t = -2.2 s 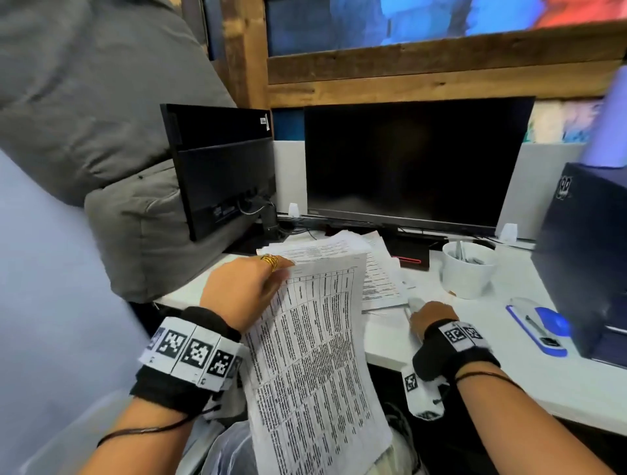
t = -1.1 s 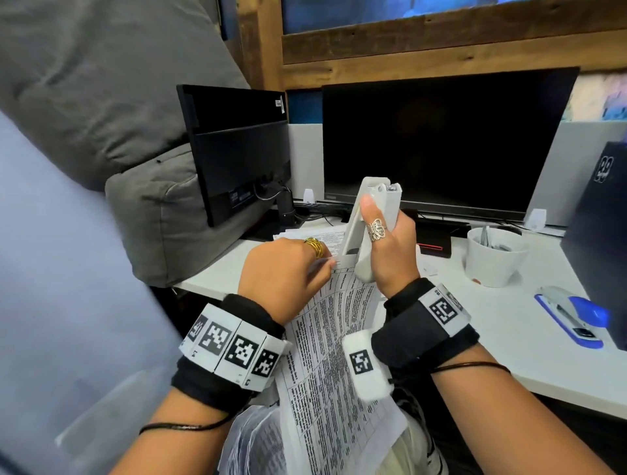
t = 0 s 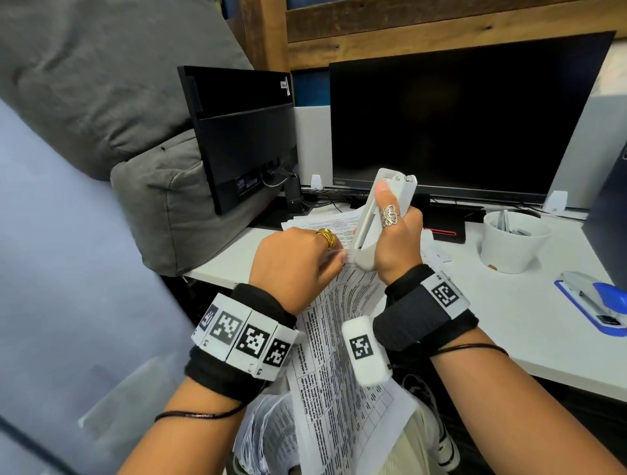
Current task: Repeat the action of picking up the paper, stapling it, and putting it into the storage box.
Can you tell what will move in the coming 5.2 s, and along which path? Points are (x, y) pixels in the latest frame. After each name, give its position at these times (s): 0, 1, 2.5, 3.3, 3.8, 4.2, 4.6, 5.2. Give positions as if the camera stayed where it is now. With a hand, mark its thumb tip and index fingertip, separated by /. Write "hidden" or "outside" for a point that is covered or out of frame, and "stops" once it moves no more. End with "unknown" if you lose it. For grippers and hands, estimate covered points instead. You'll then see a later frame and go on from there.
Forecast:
gray stapler: (382, 217) hidden (463, 295) stops
printed paper set: (333, 372) (344, 348) (270, 392) (275, 413) (274, 418) (284, 386) hidden hidden
printed paper set: (335, 225) (335, 225) (335, 225) (335, 225) (335, 225) (335, 225) (367, 250) (337, 250)
left hand: (350, 243)/(333, 250) (319, 237)/(318, 236) (230, 353)/(233, 347) (250, 419)/(240, 406) (259, 411)/(243, 392) (261, 314)/(258, 296) (303, 276)/(280, 275) (248, 201)/(257, 181)
right hand: (378, 183)/(369, 202) (413, 222)/(412, 207) (295, 352)/(298, 364) (291, 386)/(265, 369) (275, 392)/(269, 379) (284, 316)/(280, 316) (349, 301)/(350, 287) (404, 266)/(405, 260)

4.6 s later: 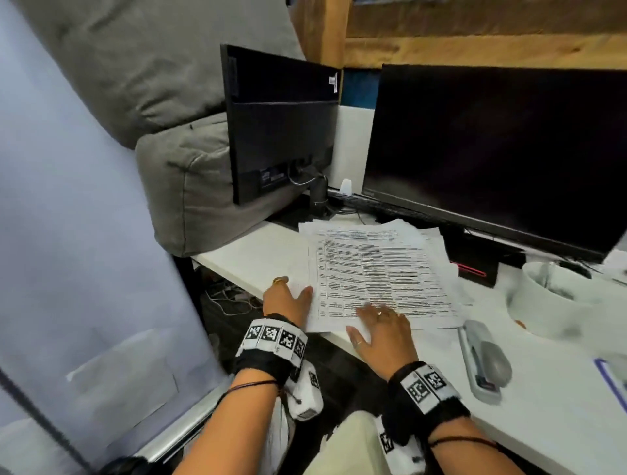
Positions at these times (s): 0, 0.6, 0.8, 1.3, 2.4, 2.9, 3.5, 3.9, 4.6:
gray stapler: (484, 360) (484, 360) (481, 357) (473, 349) (432, 308) (433, 318) (459, 322) (488, 362) (501, 375)
printed paper set: (377, 282) (316, 284) (299, 297) (293, 352) (318, 383) (333, 383) (321, 394) (312, 402) (339, 358)
left hand: (308, 285)/(285, 278) (260, 198)/(274, 178) (274, 195)/(301, 176) (362, 294)/(340, 283) (381, 321)/(358, 322) (383, 333)/(353, 342) (370, 348)/(350, 345) (366, 352)/(364, 338) (315, 348)/(327, 344)
right hand: (349, 325)/(355, 307) (420, 301)/(423, 294) (465, 318)/(490, 315) (474, 354)/(492, 354) (425, 271)/(400, 277) (440, 271)/(415, 283) (448, 294)/(458, 299) (481, 333)/(506, 337) (391, 360)/(380, 349)

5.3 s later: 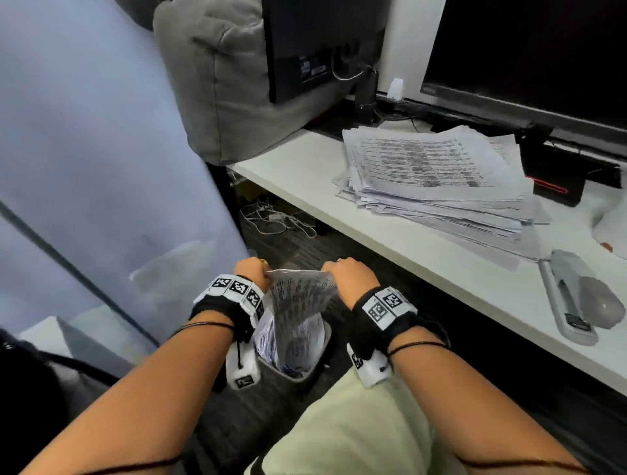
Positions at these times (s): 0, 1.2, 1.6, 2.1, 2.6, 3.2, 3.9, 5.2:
gray stapler: (580, 296) (580, 296) (580, 296) (580, 296) (580, 296) (580, 296) (580, 296) (572, 239)
printed paper set: (296, 309) (290, 323) (304, 336) (304, 336) (304, 336) (304, 336) (304, 336) hidden
printed paper set: (431, 163) (431, 163) (431, 163) (439, 160) (444, 176) (395, 196) (362, 277) (401, 357)
left hand: (266, 271)/(262, 272) (279, 324)/(269, 304) (300, 216)/(300, 202) (367, 172)/(356, 180) (354, 174)/(340, 168) (326, 165)/(305, 110) (370, 193)/(373, 195) (429, 269)/(399, 267)
right hand: (334, 277)/(328, 273) (300, 310)/(296, 293) (314, 249)/(310, 250) (402, 220)/(418, 191) (398, 222)/(396, 222) (457, 178)/(451, 180) (481, 213)/(482, 224) (572, 217)/(552, 219)

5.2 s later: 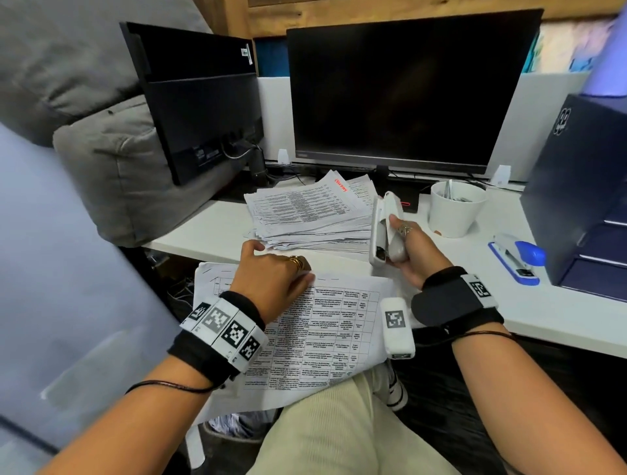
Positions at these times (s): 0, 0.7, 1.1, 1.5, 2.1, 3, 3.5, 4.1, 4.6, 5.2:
gray stapler: (387, 230) (380, 253) (377, 261) (373, 272) (378, 277) (401, 264) (408, 264) stops
printed paper set: (299, 333) (299, 344) (299, 345) (303, 350) (301, 359) (295, 354) (292, 315) (280, 308) (226, 315) (227, 355)
left hand: (313, 274)/(296, 280) (332, 280)/(310, 283) (332, 281)/(304, 292) (337, 295)/(313, 301) (339, 298)/(317, 301) (330, 300)/(319, 297) (296, 286)/(307, 279) (274, 288)/(271, 251) (178, 283)/(159, 294) (212, 341)/(203, 332)
right hand: (388, 218)/(383, 223) (377, 233)/(372, 230) (369, 239)/(363, 241) (363, 250)/(358, 255) (371, 253)/(365, 255) (399, 245)/(412, 258) (339, 280)/(333, 276) (342, 275)/(323, 259) (287, 286)/(272, 276) (265, 332)/(257, 336)

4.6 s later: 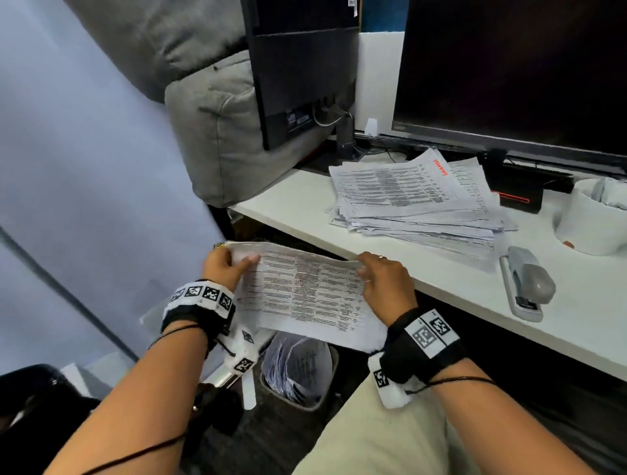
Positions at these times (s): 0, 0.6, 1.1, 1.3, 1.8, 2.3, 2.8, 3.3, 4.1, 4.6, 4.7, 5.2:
gray stapler: (526, 282) (526, 282) (526, 282) (526, 282) (526, 282) (526, 282) (526, 282) (526, 282) (526, 282) (522, 283) (520, 284) (512, 194)
printed paper set: (302, 294) (292, 326) (300, 343) (295, 344) (308, 368) stops
printed paper set with red logo: (402, 186) (402, 186) (402, 186) (402, 186) (402, 186) (402, 186) (412, 207) (396, 200) (375, 274) (385, 296) (380, 294) (386, 298)
left hand: (260, 253)/(241, 259) (280, 310)/(272, 299) (292, 338)/(283, 342) (292, 352)/(281, 344) (282, 320)/(271, 295) (358, 228)/(355, 214) (362, 214)/(343, 217) (329, 192)/(323, 181) (383, 219)/(367, 209) (400, 236)/(395, 228) (398, 236)/(394, 227) (410, 241)/(387, 237)
right hand: (369, 277)/(355, 263) (329, 311)/(321, 313) (316, 346)/(312, 307) (312, 356)/(288, 332) (295, 299)/(294, 292) (397, 228)/(399, 204) (403, 239)/(405, 237) (414, 228)/(416, 203) (435, 232)/(435, 230) (525, 254)/(533, 285) (515, 255)/(522, 279) (489, 195)/(505, 166)

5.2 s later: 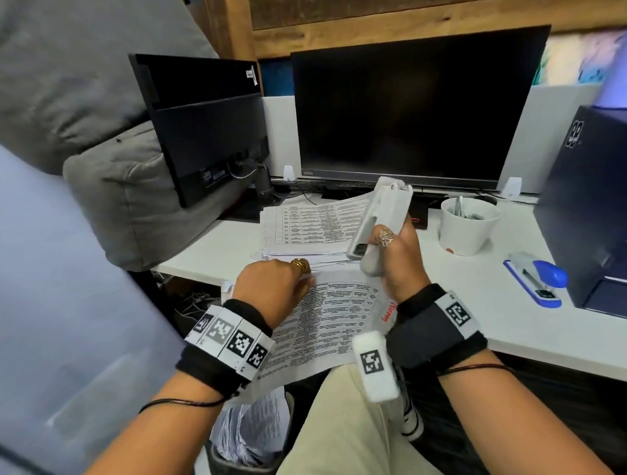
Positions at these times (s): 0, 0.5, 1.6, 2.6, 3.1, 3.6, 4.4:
gray stapler: (381, 223) (350, 254) (368, 253) (353, 258) (415, 262) (420, 269) (430, 282)
printed paper set with red logo: (313, 328) (324, 337) (326, 332) (323, 340) (324, 344) (322, 338) (309, 307)
left hand: (317, 273)/(299, 273) (337, 277)/(314, 282) (335, 281)/(318, 280) (341, 290)/(320, 285) (336, 289)/(327, 283) (325, 285)/(314, 280) (286, 277)/(284, 257)
right hand: (365, 226)/(375, 202) (343, 232)/(343, 238) (370, 231)/(365, 237) (344, 237)/(342, 247) (407, 246)/(431, 244) (375, 252)/(384, 235) (329, 285)/(320, 282)

